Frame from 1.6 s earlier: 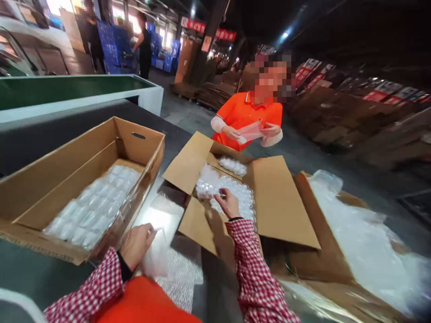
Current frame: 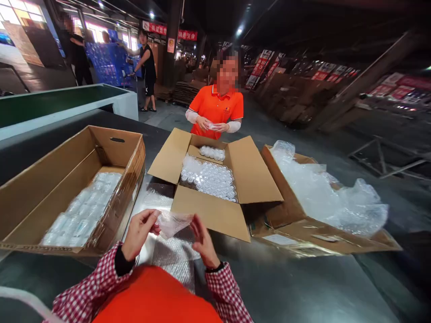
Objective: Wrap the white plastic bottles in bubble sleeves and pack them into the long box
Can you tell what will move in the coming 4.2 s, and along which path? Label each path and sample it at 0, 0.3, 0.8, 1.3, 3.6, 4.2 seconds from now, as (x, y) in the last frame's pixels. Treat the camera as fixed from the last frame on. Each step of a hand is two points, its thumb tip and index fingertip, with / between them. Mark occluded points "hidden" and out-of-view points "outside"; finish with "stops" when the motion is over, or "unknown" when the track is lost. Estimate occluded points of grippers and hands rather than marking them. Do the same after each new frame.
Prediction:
clear bubble sleeve: (174, 224) (174, 234) (180, 222) (160, 260) hidden hidden
white plastic bottle: (176, 223) (176, 238) (176, 237) (162, 265) hidden hidden
clear bubble sleeve: hidden hidden hidden hidden (172, 248) (162, 244)
left hand: (161, 214)/(162, 218) (165, 217)/(165, 216) (157, 236)/(150, 208) (151, 242)/(157, 241) unknown
right hand: (189, 242)/(190, 218) (179, 237)/(171, 233) (192, 222)/(185, 223) (191, 258)/(183, 243) (186, 236)/(182, 242) (163, 241)/(166, 236)

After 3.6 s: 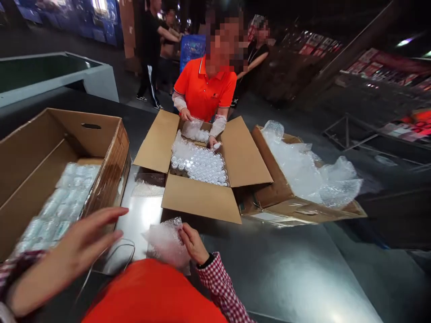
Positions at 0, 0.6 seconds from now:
clear bubble sleeve: (166, 243) (154, 245)
right hand: (180, 230)/(177, 236) (155, 242)/(159, 235)

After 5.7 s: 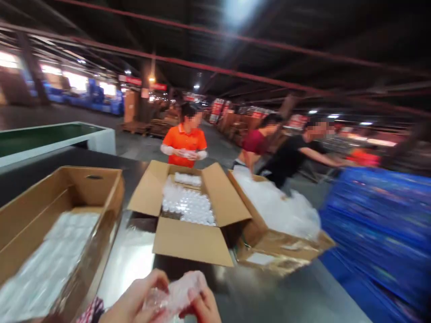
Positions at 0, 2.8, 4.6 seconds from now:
clear bubble sleeve: hidden (155, 309) (162, 295)
left hand: (164, 313)/(169, 288) (92, 199)/(95, 194) (141, 295)/(144, 287)
right hand: (192, 288)/(185, 280) (151, 321)/(152, 305) (182, 277)/(173, 280)

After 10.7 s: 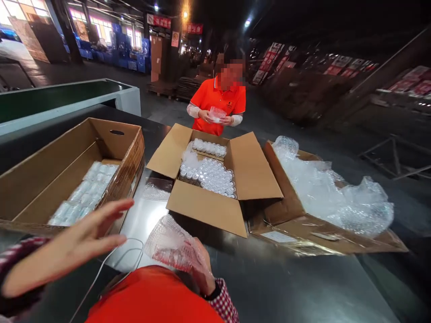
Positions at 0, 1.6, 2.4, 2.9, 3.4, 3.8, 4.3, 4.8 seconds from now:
clear bubble sleeve: (175, 247) (126, 168) (129, 155) (129, 152) (115, 147) hidden hidden hidden
white plastic bottle: (176, 258) (128, 169) (129, 156) (129, 152) (115, 148) hidden hidden hidden
clear bubble sleeve: (154, 190) (154, 190) (154, 190) (154, 190) (146, 201) (169, 254) (177, 257) (171, 237)
left hand: (123, 237)/(129, 207) (108, 162)/(119, 158) (133, 158)/(133, 155) (130, 152)/(130, 151) (89, 190)/(94, 194) (170, 250)/(167, 232) (172, 238)/(175, 228) (162, 223)/(161, 229)
right hand: (186, 247)/(184, 249) (141, 174)/(138, 170) unknown

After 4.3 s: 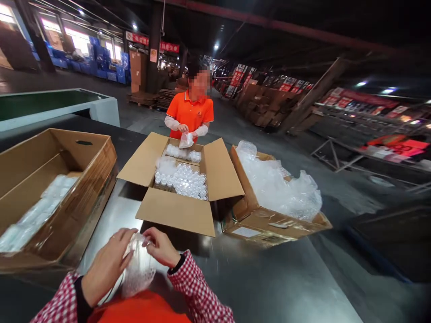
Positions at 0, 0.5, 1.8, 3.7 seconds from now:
clear bubble sleeve: (138, 265) (134, 240) (139, 248) (77, 240)
white plastic bottle: hidden (178, 187) (141, 252) (97, 240)
left hand: (133, 245)/(138, 234) (125, 232)/(125, 238) (142, 227)/(141, 236) (66, 253)/(71, 246)
right hand: (148, 249)/(140, 239) (177, 186)/(178, 185) (136, 248)/(128, 246) (123, 248)/(123, 228)

